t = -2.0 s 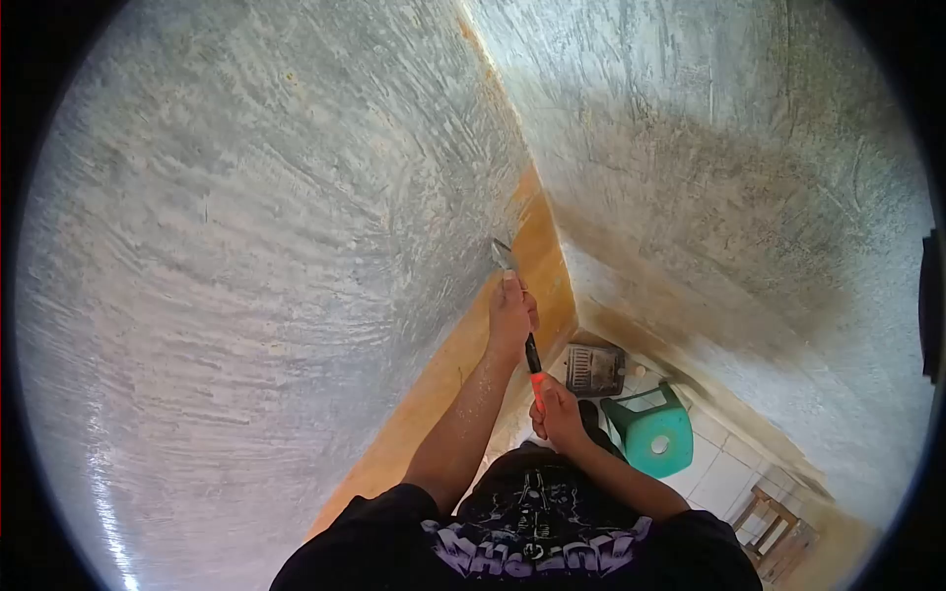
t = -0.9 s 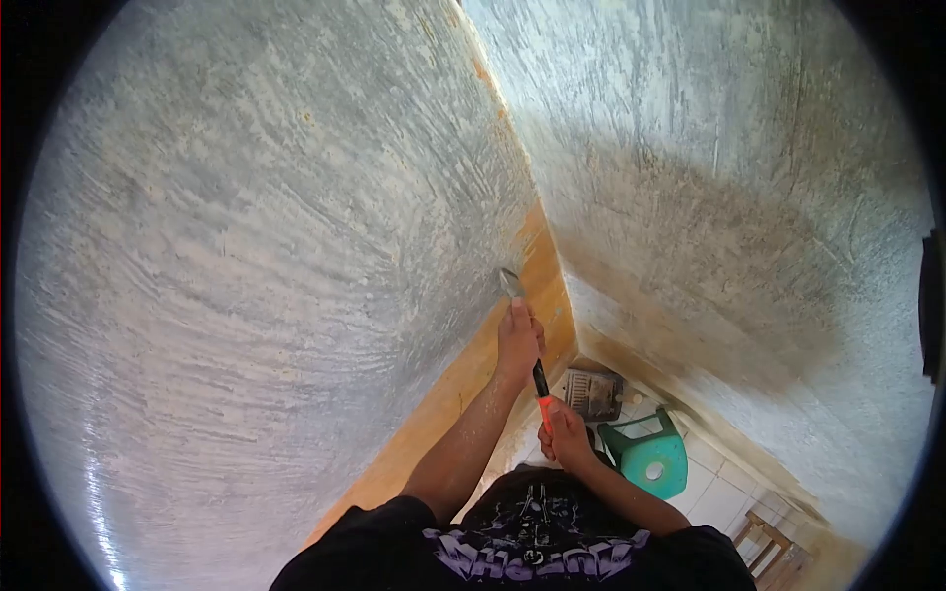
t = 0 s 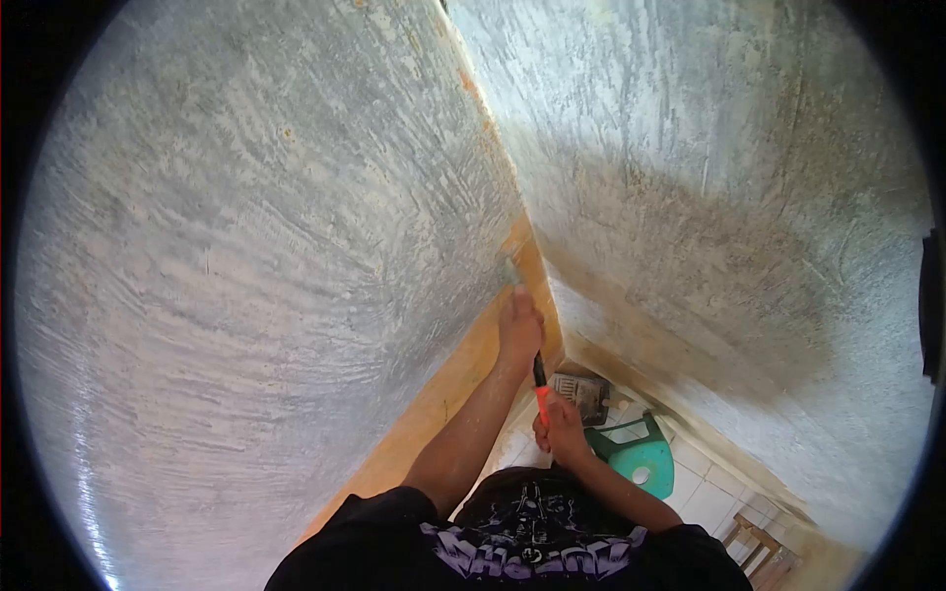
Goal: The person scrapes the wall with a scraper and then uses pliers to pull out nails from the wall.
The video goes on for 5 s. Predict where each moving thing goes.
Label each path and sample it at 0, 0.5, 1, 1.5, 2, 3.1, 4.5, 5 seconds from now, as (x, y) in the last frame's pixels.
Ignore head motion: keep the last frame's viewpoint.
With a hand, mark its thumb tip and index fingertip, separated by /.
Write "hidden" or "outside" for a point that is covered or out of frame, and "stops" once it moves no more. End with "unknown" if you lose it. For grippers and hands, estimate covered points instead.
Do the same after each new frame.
paint scraper with black and orange handle: (535, 355) (525, 372) (479, 440) (407, 549) outside outside outside outside
left hand: (519, 286)/(531, 308) (497, 318)/(517, 331) (427, 409)/(454, 411) (347, 537)/(372, 535) outside/(340, 587) (281, 588)/(298, 587) (282, 579)/(299, 583) (282, 578)/(300, 582)
right hand: (553, 395)/(532, 393) (550, 412)/(538, 410) (514, 461)/(510, 468) (446, 557)/(447, 556) outside outside outside outside

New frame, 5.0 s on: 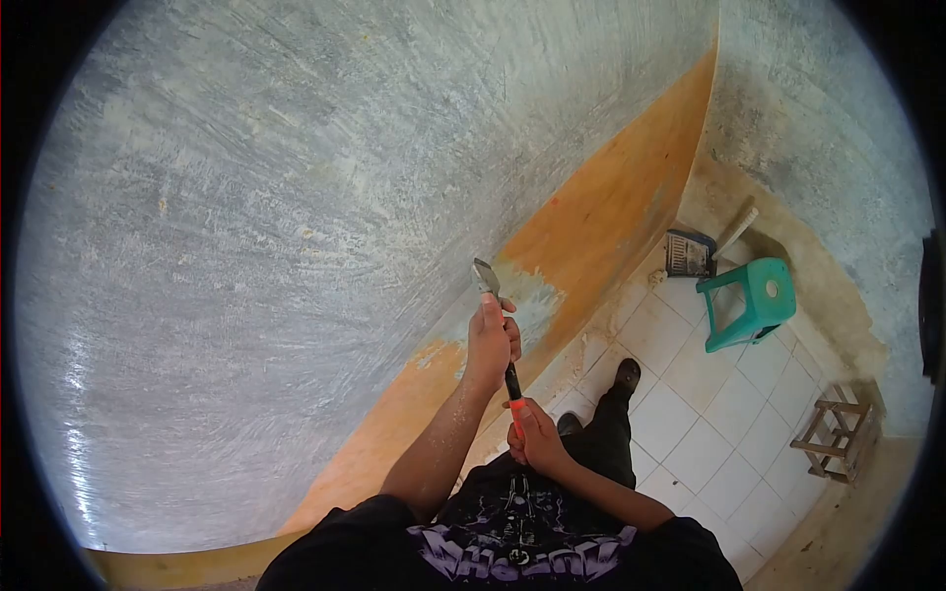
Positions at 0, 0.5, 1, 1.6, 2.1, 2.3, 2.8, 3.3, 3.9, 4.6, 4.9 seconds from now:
paint scraper with black and orange handle: (508, 363) (509, 365) (517, 358) (522, 348) (536, 351) (531, 361) (515, 367) (519, 364) (524, 362) stops
left hand: (484, 293)/(509, 312) (485, 290)/(511, 310) (491, 284)/(517, 304) (495, 275)/(522, 293) (515, 283)/(528, 294) (522, 297)/(525, 303) (492, 296)/(507, 307) (498, 290)/(512, 303) (501, 290)/(513, 302) (507, 279)/(519, 293) (508, 275)/(521, 289)
right hand: (525, 404)/(504, 408) (524, 408)/(504, 412) (531, 399)/(512, 402) (536, 390)/(519, 392) (559, 394)/(534, 404) (552, 403)/(526, 412) (535, 409)/(512, 412) (536, 408)/(516, 407) (541, 406)/(521, 408) stops

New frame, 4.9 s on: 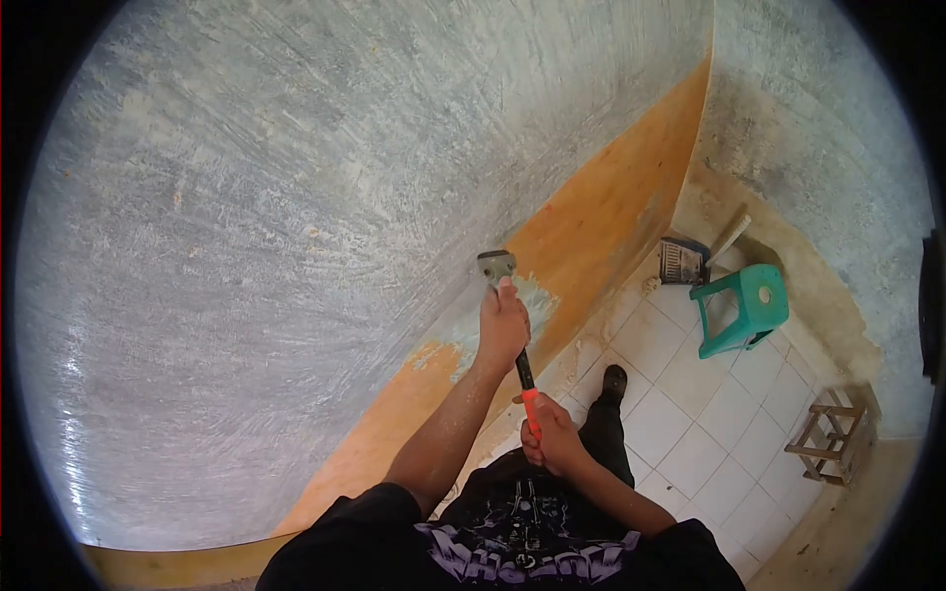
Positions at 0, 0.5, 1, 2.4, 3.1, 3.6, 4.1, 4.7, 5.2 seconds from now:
paint scraper with black and orange handle: (522, 358) (532, 366) (526, 353) (518, 353) (522, 345) (521, 351) (526, 347) (529, 337) (525, 347)
left hand: (503, 278)/(515, 292) (508, 289)/(534, 301) (493, 288)/(523, 294) (493, 285)/(515, 293) (505, 273)/(522, 287) (500, 279)/(518, 289) (505, 275)/(520, 284) stops
right hand: (538, 399)/(515, 402) (547, 410)/(528, 406) (537, 400)/(535, 381) stops

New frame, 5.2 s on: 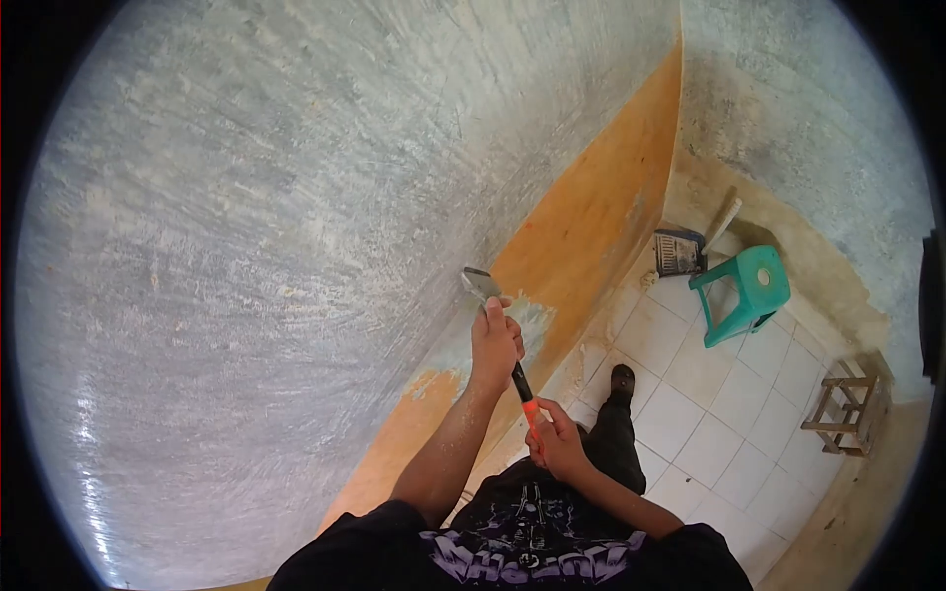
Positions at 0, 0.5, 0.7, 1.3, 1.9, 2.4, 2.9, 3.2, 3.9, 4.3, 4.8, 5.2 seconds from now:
paint scraper with black and orange handle: (517, 371) (521, 362) (521, 359) (521, 362) (528, 353) (531, 348) (535, 341) (528, 356) (545, 334) (559, 312) (554, 326) (547, 337)
left hand: (491, 297)/(509, 306) (497, 290)/(514, 300) (497, 288)/(515, 299) (499, 287)/(517, 299) (504, 280)/(520, 292) (507, 274)/(523, 286) (512, 265)/(527, 278) (502, 281)/(520, 293) (520, 257)/(534, 271) (536, 235)/(550, 251) (525, 252)/(540, 263) (514, 264)/(530, 272)

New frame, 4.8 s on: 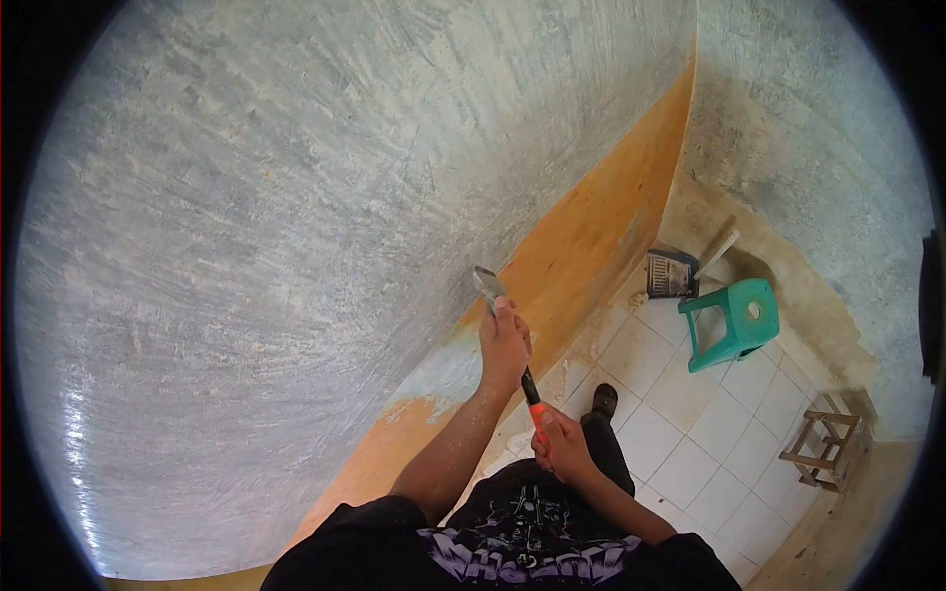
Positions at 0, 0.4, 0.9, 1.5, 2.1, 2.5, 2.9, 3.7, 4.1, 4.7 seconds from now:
paint scraper with black and orange handle: (525, 372) (517, 381) (517, 380) (520, 371) (531, 352) (533, 352) (534, 351) (538, 350) (550, 331) (543, 355)
left hand: (500, 298)/(516, 308) (488, 310)/(505, 317) (491, 306)/(509, 313) (496, 300)/(515, 309) (510, 281)/(527, 291) (516, 277)/(530, 288) (517, 275)/(532, 286) (522, 274)/(536, 286) (538, 254)/(549, 267) (523, 282)/(536, 290)
right hand: (545, 413)/(533, 401) (536, 422)/(524, 408) (538, 419)/(526, 406) (536, 415)/(524, 401) (545, 399)/(528, 390) (548, 396)/(531, 386) (551, 393)/(531, 386) (555, 391)/(537, 383) (566, 371)/(544, 369) (559, 396)/(552, 387)

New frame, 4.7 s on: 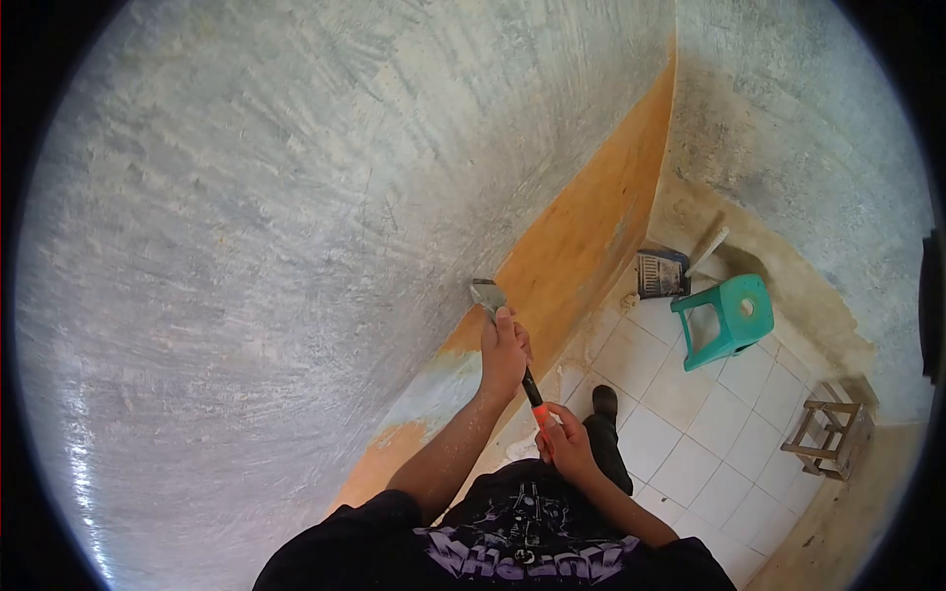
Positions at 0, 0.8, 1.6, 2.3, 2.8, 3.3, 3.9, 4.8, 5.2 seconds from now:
paint scraper with black and orange handle: (526, 378) (521, 380) (530, 369) (527, 369) (526, 366) (533, 358) (547, 347) (542, 354) (537, 354)
left hand: (502, 307)/(517, 313) (500, 307)/(513, 314) (506, 294)/(522, 301) (501, 296)/(518, 304) (505, 290)/(521, 301) (513, 279)/(529, 290) (524, 268)/(540, 279) (504, 292)/(530, 291) (502, 286)/(528, 303)
right hand: (546, 418)/(538, 408) (539, 420)/(531, 412) (545, 408)/(537, 402) (543, 412)/(535, 406) (544, 405)/(535, 401) (551, 405)/(541, 402) (566, 388)/(555, 386) (568, 398)/(559, 388) (561, 396)/(548, 388)

